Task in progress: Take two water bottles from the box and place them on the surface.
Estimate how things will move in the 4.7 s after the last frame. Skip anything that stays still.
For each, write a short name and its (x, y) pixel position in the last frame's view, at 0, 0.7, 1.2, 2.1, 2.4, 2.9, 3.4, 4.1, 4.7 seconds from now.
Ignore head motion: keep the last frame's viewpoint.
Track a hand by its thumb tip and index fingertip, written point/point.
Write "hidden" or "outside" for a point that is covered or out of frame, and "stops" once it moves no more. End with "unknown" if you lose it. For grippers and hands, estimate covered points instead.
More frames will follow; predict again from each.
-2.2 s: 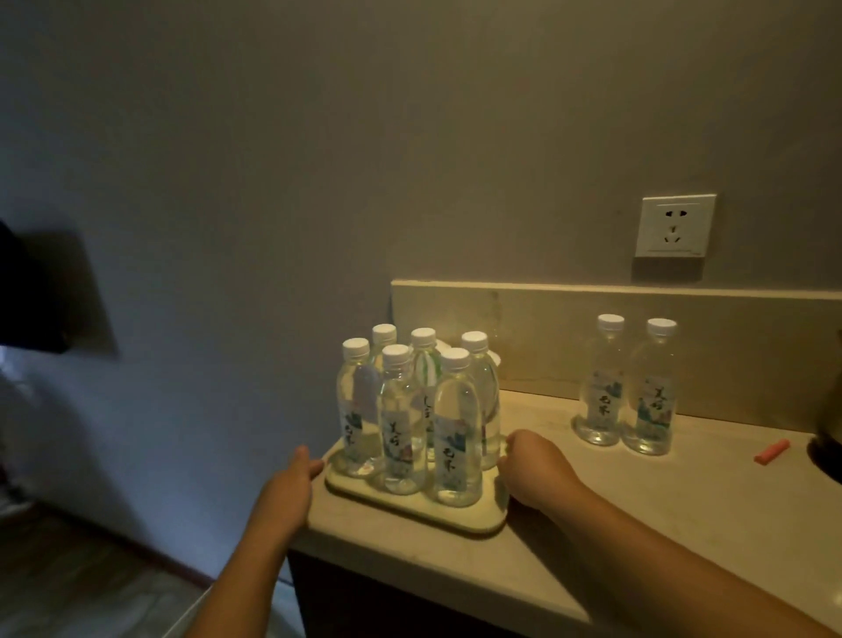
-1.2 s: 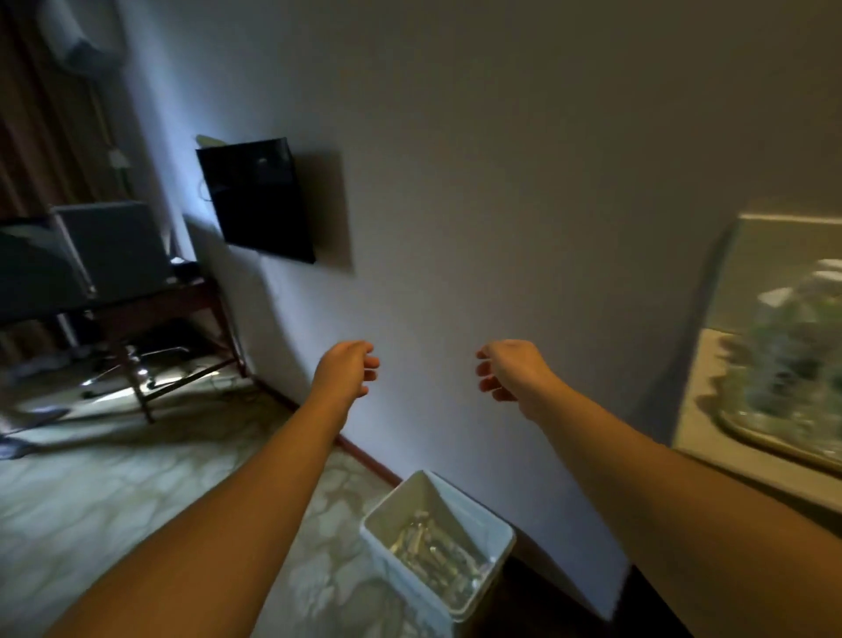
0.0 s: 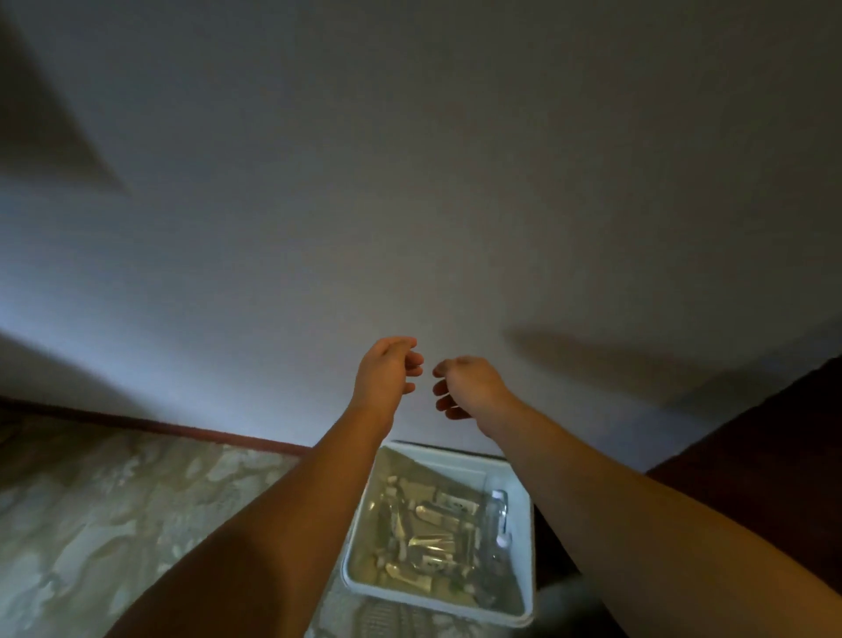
clear water bottle with white cap: hidden hidden (393, 509) (438, 498) (475, 452) (705, 334) hidden hidden hidden
clear water bottle with white cap: hidden (425, 559) (423, 559) (458, 501) (507, 459) outside hidden hidden hidden
left hand: (406, 344)/(416, 343) (425, 485)/(432, 484) (411, 511)/(384, 506) (451, 497)/(450, 476) (493, 444)/(484, 423) (773, 310)/(721, 284) unknown
right hand: (442, 369)/(434, 376) (428, 498)/(423, 505) (429, 574)/(427, 543) (457, 493)/(454, 486) (498, 450)/(495, 440) (830, 319)/(746, 323) unknown

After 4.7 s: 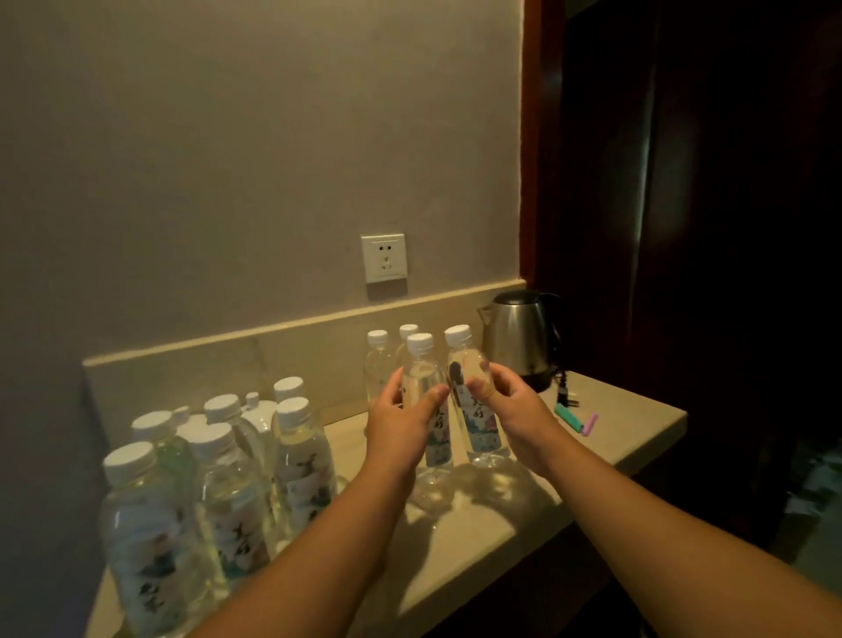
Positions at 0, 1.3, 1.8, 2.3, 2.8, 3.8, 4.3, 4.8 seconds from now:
clear water bottle with white cap: (426, 405) (401, 403) (396, 392) stops
clear water bottle with white cap: (474, 397) (436, 392) (431, 382) stops
left hand: (441, 384)/(420, 364) (415, 387)/(371, 369) (458, 338)/(368, 336) (148, 368)/(67, 381) unknown
right hand: (465, 378)/(466, 366) (433, 379)/(432, 366) (462, 318)/(452, 317) (124, 386)/(98, 409) unknown

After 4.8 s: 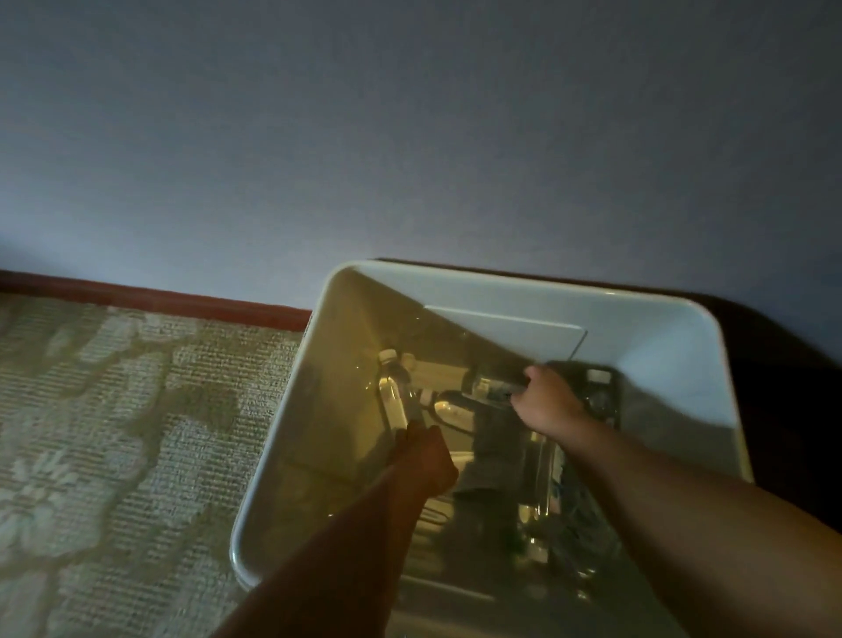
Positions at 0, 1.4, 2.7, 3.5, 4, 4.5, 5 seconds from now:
clear water bottle with white cap: (507, 392) (763, 193) hidden hidden hidden hidden hidden
left hand: (452, 467)/(438, 445) outside unknown
right hand: (514, 394)/(519, 378) outside/(761, 12) unknown

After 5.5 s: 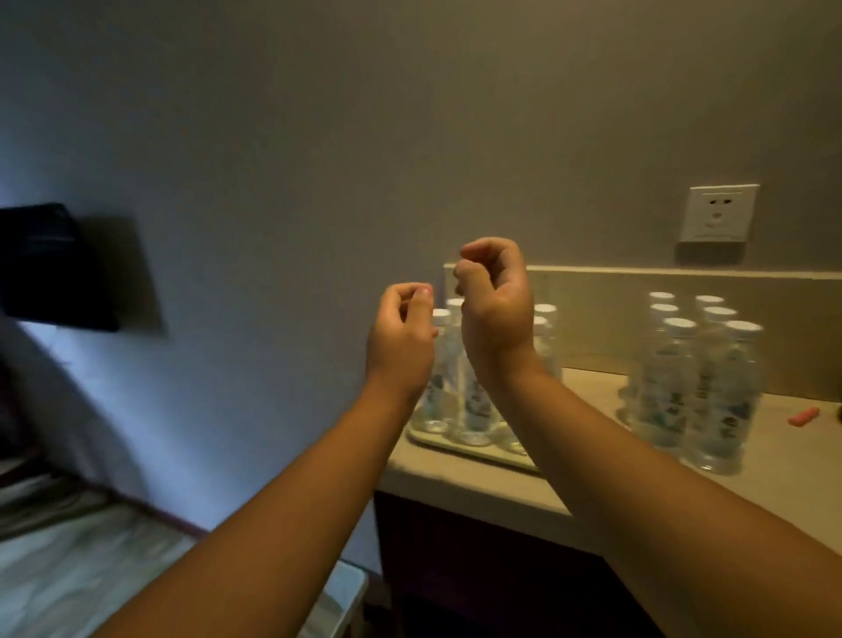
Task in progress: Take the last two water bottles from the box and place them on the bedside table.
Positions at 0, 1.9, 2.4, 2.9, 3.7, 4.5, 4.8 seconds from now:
clear water bottle with white cap: hidden hidden hidden (257, 591) (255, 417) hidden hidden
clear water bottle with white cap: hidden (275, 588) (302, 622) (290, 588) (257, 420) hidden hidden
left hand: (419, 290)/(429, 292) (248, 582)/(249, 585) unknown
right hand: (461, 267)/(461, 257) (286, 584)/(282, 591) (290, 635)/(308, 619) (284, 585)/(285, 589) (250, 419)/(280, 417) unknown

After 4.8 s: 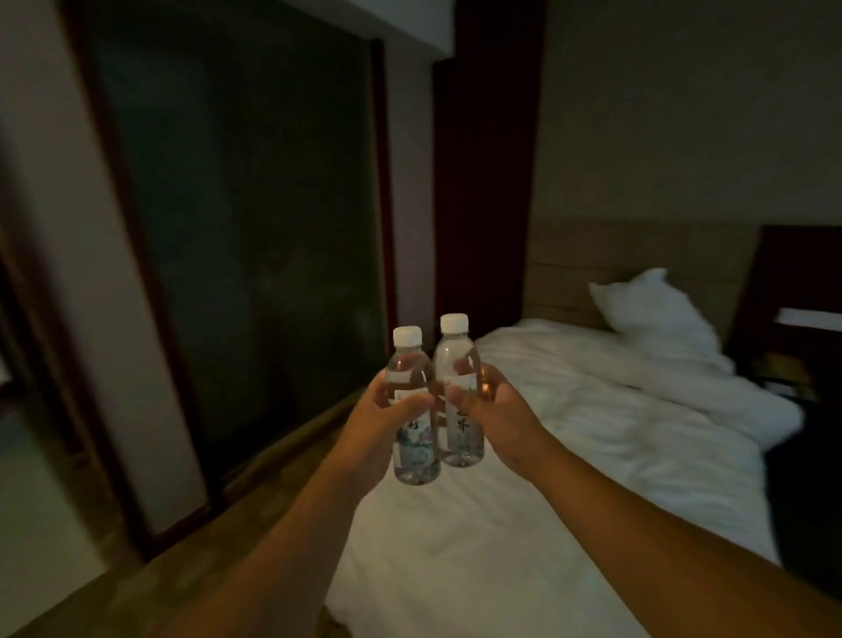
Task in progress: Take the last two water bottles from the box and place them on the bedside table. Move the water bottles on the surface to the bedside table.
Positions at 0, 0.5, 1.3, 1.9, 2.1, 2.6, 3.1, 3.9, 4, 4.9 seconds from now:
clear water bottle with white cap: (412, 406) (667, 324) outside outside outside outside outside outside outside outside
clear water bottle with white cap: (458, 392) (699, 344) outside outside outside outside outside outside outside outside
left hand: (432, 390)/(421, 366) (671, 340)/(673, 313) outside outside outside outside outside outside outside outside
right hand: (445, 381)/(449, 363) (684, 343)/(694, 335) outside outside outside outside outside outside outside outside

